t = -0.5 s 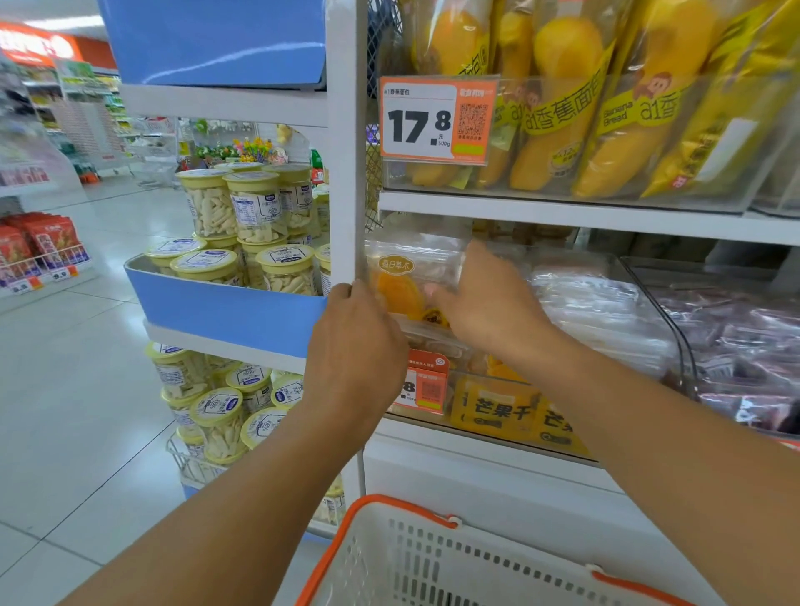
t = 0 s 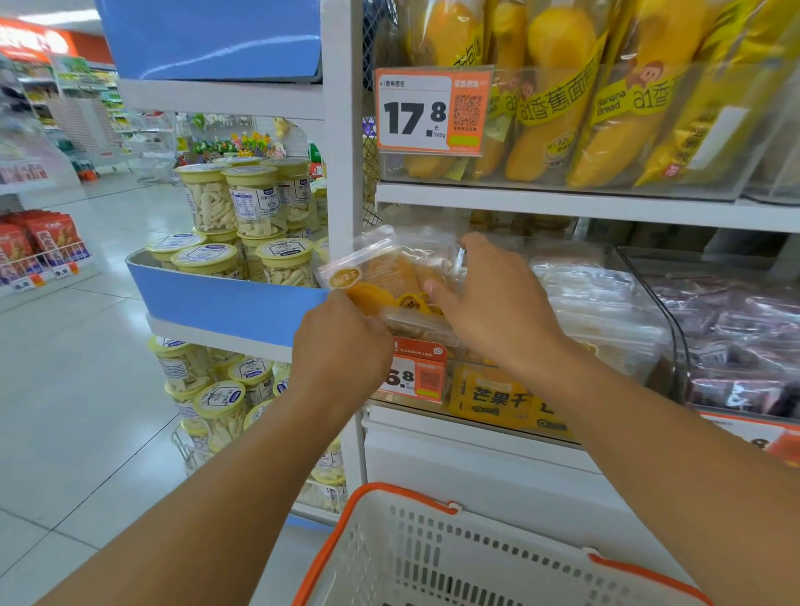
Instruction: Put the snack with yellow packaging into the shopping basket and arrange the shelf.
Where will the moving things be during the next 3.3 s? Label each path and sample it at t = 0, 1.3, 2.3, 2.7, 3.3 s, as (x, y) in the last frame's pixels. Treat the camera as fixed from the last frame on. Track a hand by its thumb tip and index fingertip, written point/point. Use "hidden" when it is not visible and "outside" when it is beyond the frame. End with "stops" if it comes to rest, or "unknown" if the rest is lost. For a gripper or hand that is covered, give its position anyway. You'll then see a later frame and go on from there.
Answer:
yellow dried mango packet: (390, 295) (401, 347) (415, 344) (416, 342) (407, 341)
left hand: (365, 306)/(360, 316) (367, 311)/(368, 314) (398, 314)/(356, 278) (403, 313)/(391, 323) (384, 322)/(358, 290)
right hand: (425, 280)/(452, 263) (435, 311)/(443, 303) (420, 262)/(421, 259) (426, 283)/(432, 284) (434, 331)/(461, 296)

